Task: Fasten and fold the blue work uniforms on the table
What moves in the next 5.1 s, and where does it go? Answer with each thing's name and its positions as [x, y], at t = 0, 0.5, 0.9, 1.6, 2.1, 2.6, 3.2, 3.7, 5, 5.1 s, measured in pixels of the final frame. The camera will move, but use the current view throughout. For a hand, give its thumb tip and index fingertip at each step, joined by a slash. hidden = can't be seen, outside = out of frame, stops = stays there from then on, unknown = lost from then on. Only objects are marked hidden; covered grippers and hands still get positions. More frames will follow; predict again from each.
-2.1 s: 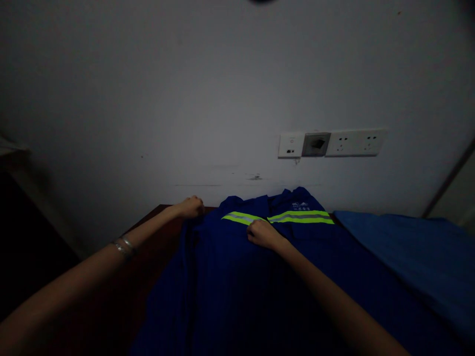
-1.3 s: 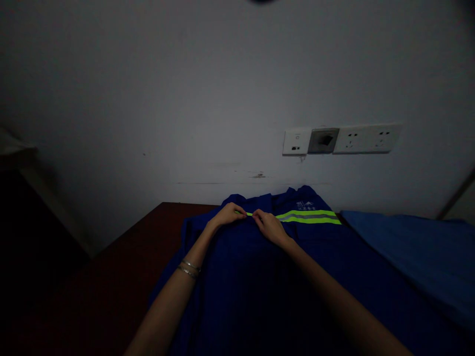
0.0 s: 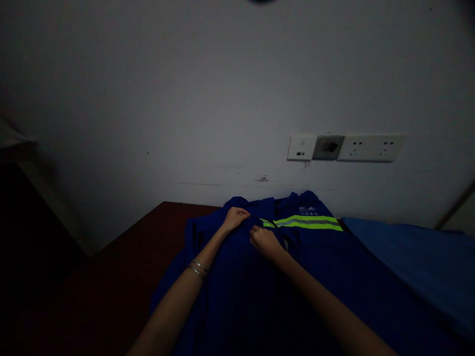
left hand: [249, 215]/[250, 216] [250, 217]/[251, 218] [252, 216]/[253, 217] [252, 216]/[254, 217] [253, 214]/[254, 216] [252, 215]/[253, 212] [252, 219]/[255, 219] [253, 219]/[255, 220] [254, 224]/[256, 226] [254, 223]/[256, 225]
right hand: [253, 236]/[252, 238] [254, 229]/[255, 232] [257, 222]/[258, 224] [258, 220]/[259, 222] [258, 220]/[259, 222] [259, 221]/[258, 223] [259, 221]/[258, 224] [258, 223]/[255, 219] [256, 227]/[254, 227] [257, 226]/[255, 226]

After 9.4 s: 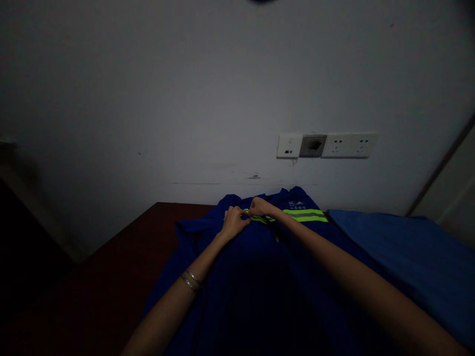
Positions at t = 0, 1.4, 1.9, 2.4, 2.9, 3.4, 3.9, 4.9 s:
dark blue work jacket with reflective stripes: [265, 271] [266, 272] [266, 273] [269, 276] [269, 278] [270, 280] [274, 283] [273, 273]
left hand: [249, 219]/[248, 215] [246, 218]/[245, 219] [246, 222]/[244, 220] [247, 220]/[245, 222] [245, 228]/[246, 222] [246, 228]/[249, 222] [283, 221]/[288, 217] [305, 228]/[315, 229]
right hand: [250, 214]/[253, 218] [245, 213]/[245, 211] [258, 215]/[256, 215] [312, 223]/[306, 222] [325, 245]/[317, 243] [322, 250]/[314, 249] [342, 231]/[334, 230] [340, 238]/[333, 236]

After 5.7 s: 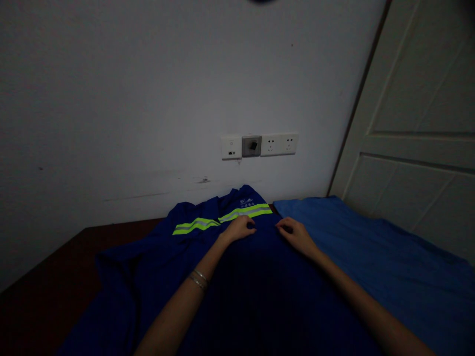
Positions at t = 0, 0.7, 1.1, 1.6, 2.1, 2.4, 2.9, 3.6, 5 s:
left hand: [255, 230]/[256, 226] [249, 219]/[254, 219] [250, 214]/[254, 214] [252, 213]/[253, 213] [249, 212]/[250, 210] [247, 212]/[249, 210] [247, 213]/[249, 210] [249, 216]/[250, 212] [252, 219]/[255, 218]
right hand: [280, 228]/[275, 228] [270, 222]/[263, 216] [263, 213]/[256, 211] [263, 210]/[258, 208] [258, 224]/[255, 226] [258, 228]/[256, 228] [257, 227]/[257, 230] [257, 227]/[259, 229] [257, 222]/[258, 224]

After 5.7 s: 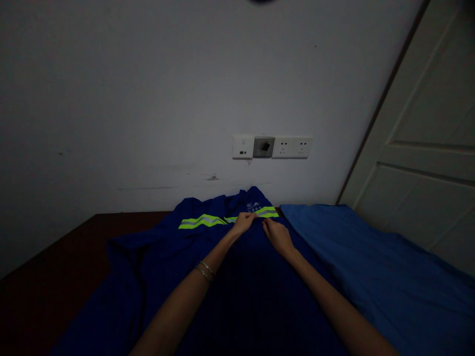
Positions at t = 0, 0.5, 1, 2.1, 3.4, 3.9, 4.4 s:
left hand: [256, 214]/[259, 219] [258, 215]/[260, 222] [256, 213]/[259, 220] [257, 222]/[260, 225] stops

